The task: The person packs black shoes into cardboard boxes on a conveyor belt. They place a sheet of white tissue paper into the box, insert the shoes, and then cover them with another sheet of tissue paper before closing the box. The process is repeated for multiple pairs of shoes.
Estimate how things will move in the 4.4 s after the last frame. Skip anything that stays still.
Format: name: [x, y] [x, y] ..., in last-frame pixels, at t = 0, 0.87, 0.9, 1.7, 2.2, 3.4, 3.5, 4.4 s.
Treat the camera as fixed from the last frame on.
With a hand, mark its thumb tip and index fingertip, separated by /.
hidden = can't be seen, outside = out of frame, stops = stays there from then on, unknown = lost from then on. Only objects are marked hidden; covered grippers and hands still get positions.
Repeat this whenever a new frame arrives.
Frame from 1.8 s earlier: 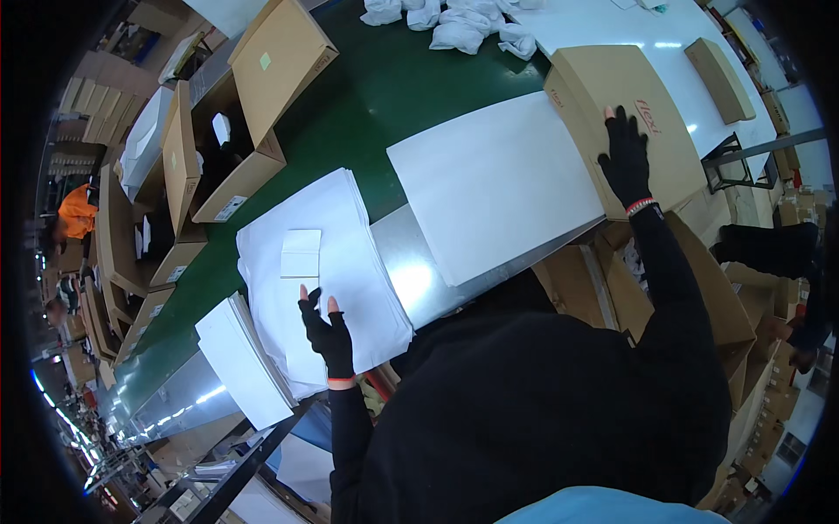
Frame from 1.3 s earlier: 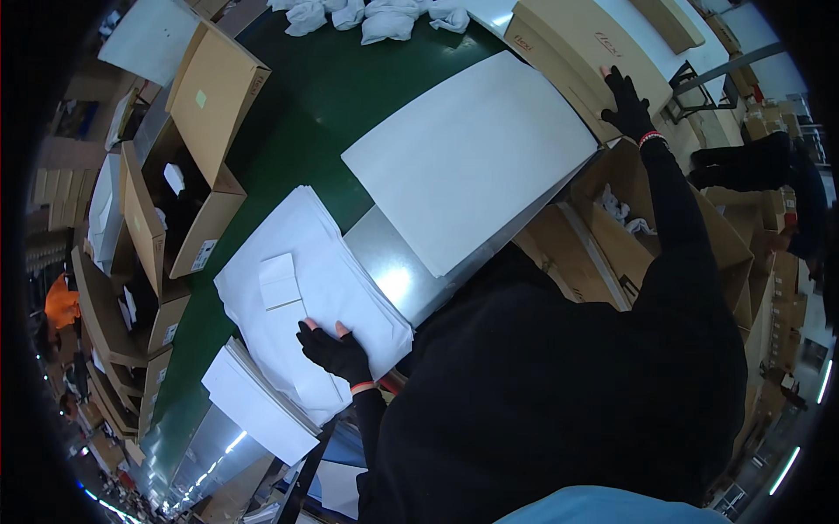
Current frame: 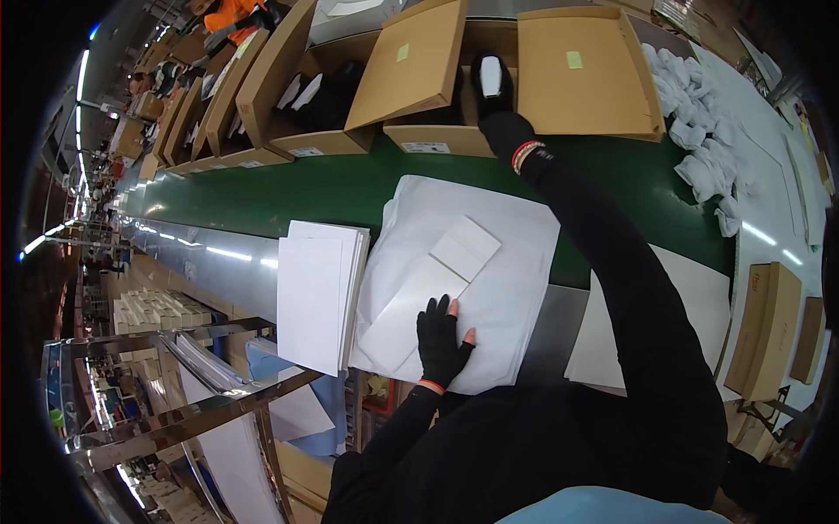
open cardboard shoe box with green sticker: [518, 89] [676, 334] [678, 333] [673, 340] [672, 338] [659, 316] stops
black ankle boot with white stuffing: [450, 102] [598, 298] [601, 294] [615, 290] [613, 286] [578, 304] [580, 302] [589, 295]
black ankle boot with white stuffing: [492, 86] [657, 321] stops
left hand: [472, 331]/[453, 301] [466, 321]/[453, 298] [463, 322]/[450, 299] [452, 308]/[442, 286] [450, 309]/[442, 287] [680, 290]/[663, 288] [679, 286]/[660, 285] [679, 280]/[659, 283]
right hand: [486, 131]/[488, 130] [641, 364]/[644, 355] [627, 366]/[629, 361] [599, 357]/[601, 352] [599, 354]/[600, 350] [586, 361]/[585, 361] stops

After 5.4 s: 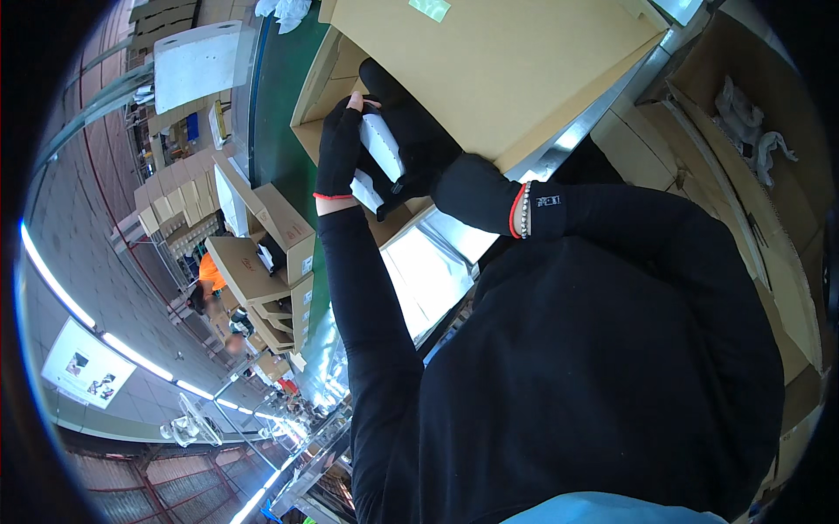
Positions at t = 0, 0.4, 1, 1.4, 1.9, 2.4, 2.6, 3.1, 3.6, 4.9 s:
open cardboard shoe box with green sticker: [437, 97] [436, 98] [441, 99] [419, 110] [407, 104] [410, 103] [407, 107] [412, 101] [409, 89] [401, 94]
black ankle boot with white stuffing: [370, 189] [372, 194] [366, 173] [346, 222] [345, 222] [346, 220] [346, 221] [346, 222] [361, 189] [311, 383]
black ankle boot with white stuffing: [399, 134] [399, 136] [373, 172] [342, 238] [340, 243] [341, 243] [339, 250] [344, 240] [348, 232] [349, 247]
left hand: [358, 96]/[378, 107] [354, 98]/[379, 110] [395, 210]/[345, 191] [404, 214]/[352, 199] [409, 210]/[357, 194] [408, 209]/[356, 193] [410, 211]/[356, 196] [407, 213]/[356, 196] [401, 147]/[335, 142] [367, 256]/[299, 246]
right hand: [456, 196]/[460, 194] [457, 200]/[459, 197] [464, 188]/[464, 183] [466, 190]/[465, 175] [469, 182]/[470, 164] [469, 185]/[472, 166] [465, 188]/[469, 170] [466, 187]/[471, 171] [472, 172]/[487, 152] [469, 169]/[474, 149]

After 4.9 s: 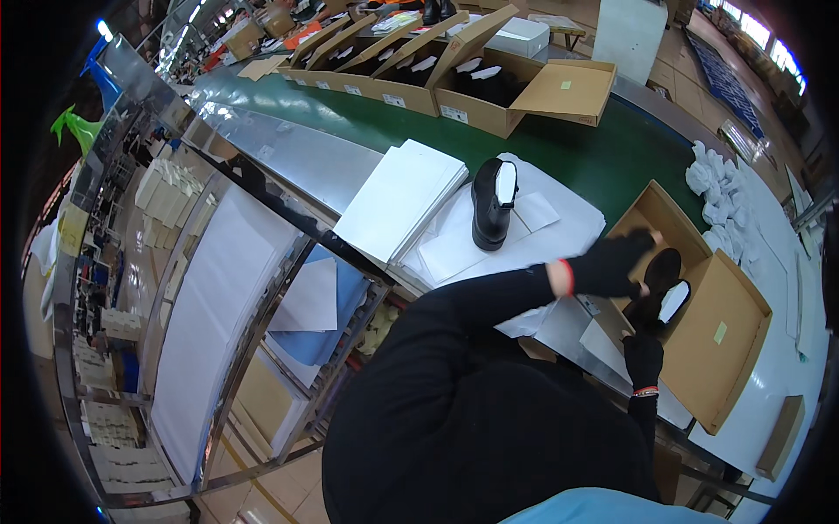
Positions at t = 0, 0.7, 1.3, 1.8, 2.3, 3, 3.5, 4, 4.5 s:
black ankle boot with white stuffing: [661, 293] [656, 284] [597, 219] [546, 231] [540, 226] [546, 246] [554, 271] [556, 277] [537, 279]
left hand: [639, 295]/[655, 234] [658, 304]/[674, 263] [543, 211]/[555, 154] [540, 286]/[521, 232] [533, 209]/[521, 189] [526, 213]/[522, 190] [563, 282]/[560, 246] [561, 297]/[560, 260] [527, 301]/[525, 266]

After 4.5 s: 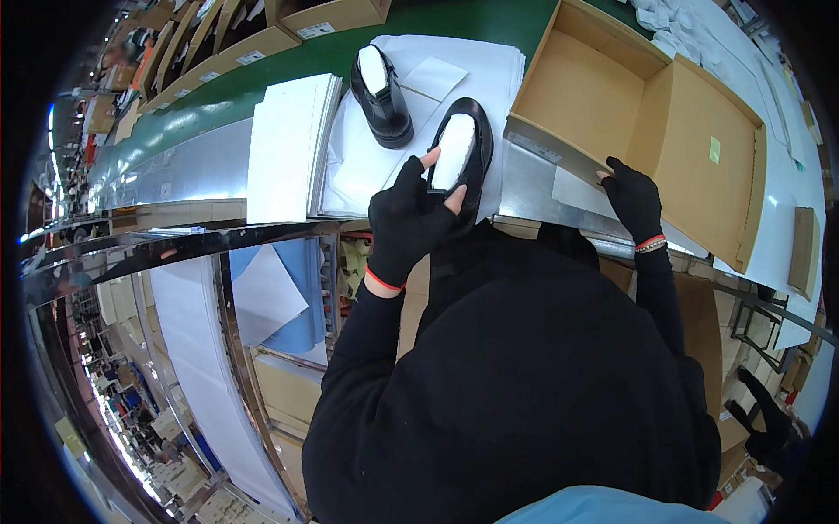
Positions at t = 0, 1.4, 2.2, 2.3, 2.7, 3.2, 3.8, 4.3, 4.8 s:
black ankle boot with white stuffing: [380, 94] [380, 94] [380, 94] [380, 94] [380, 94] [380, 94] [379, 98] [352, 85] [361, 103]
black ankle boot with white stuffing: [459, 157] [454, 165] [457, 164] [461, 165] [443, 166] [419, 84] [429, 88] [427, 92] [426, 95]
left hand: [459, 190]/[435, 151] [453, 216]/[431, 177] [467, 219]/[432, 173] [471, 221]/[437, 173] [431, 196]/[416, 173] [441, 129]/[399, 90] [396, 62]/[372, 32] [455, 86]/[403, 37] [422, 83]/[393, 54]

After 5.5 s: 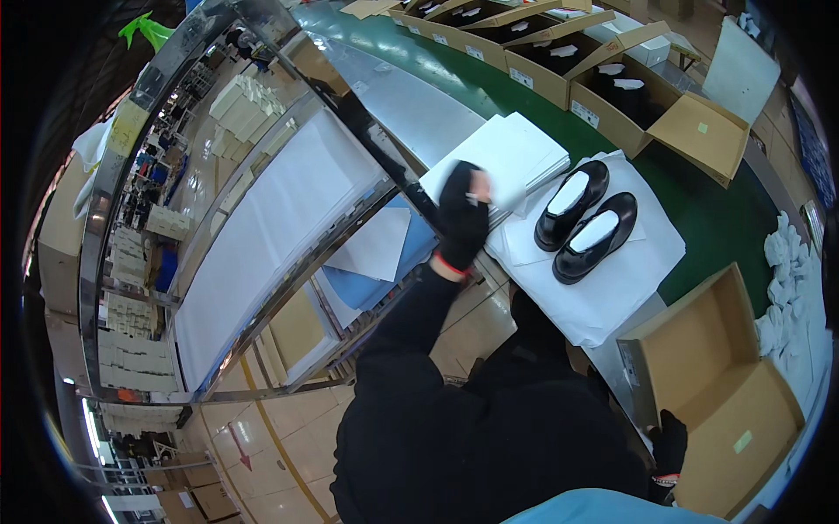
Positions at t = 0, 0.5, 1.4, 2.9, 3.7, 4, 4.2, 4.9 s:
open cardboard shoe box with green sticker: [711, 393] [698, 397] [697, 399] [667, 489] stops
long white tissue paper sheet: [266, 236] [262, 241] [257, 244] [579, 315] [612, 327] [647, 337] [659, 332] [692, 358]
left hand: [490, 181]/[485, 183] [346, 164]/[330, 170] [284, 158]/[300, 171] [529, 246]/[541, 190] [542, 233]/[549, 214] [555, 231]/[556, 203] [566, 221]/[565, 197] [649, 186]/[644, 153]
right hand: [651, 433]/[665, 412] [645, 425]/[663, 405] [658, 416]/[672, 397] [748, 434]/[770, 431] unknown

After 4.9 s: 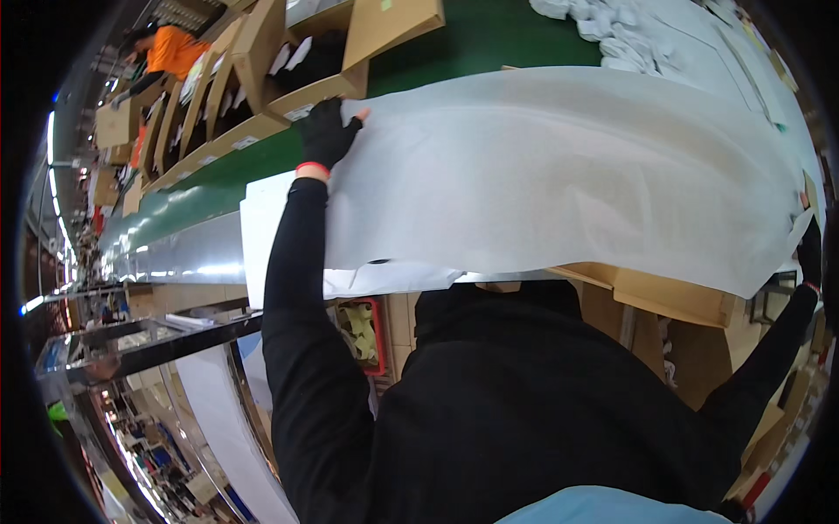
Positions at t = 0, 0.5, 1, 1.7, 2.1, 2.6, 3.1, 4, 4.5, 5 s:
open cardboard shoe box with green sticker: [642, 282] [642, 282] [642, 282] [620, 194] [610, 195] [598, 204] [617, 211] stops
long white tissue paper sheet: [564, 177] [573, 178] [531, 172] [522, 180] [541, 177] [576, 191] [604, 201] [611, 209] stops
left hand: [365, 114]/[338, 97] [468, 197]/[455, 178] [490, 209]/[478, 185] [501, 234]/[491, 193] [501, 237]/[493, 197] [504, 240]/[491, 206] [494, 235]/[488, 202] [491, 228]/[488, 201] [501, 246]/[495, 212] [519, 226]/[504, 187]
right hand: [797, 209]/[800, 211] [805, 221]/[806, 220] [733, 210]/[739, 173] [561, 76]/[563, 63] [522, 89]/[530, 81] [578, 202]/[576, 131] [562, 216]/[567, 161] [622, 269]/[642, 186] [561, 247]/[550, 170] [549, 213]/[548, 148]

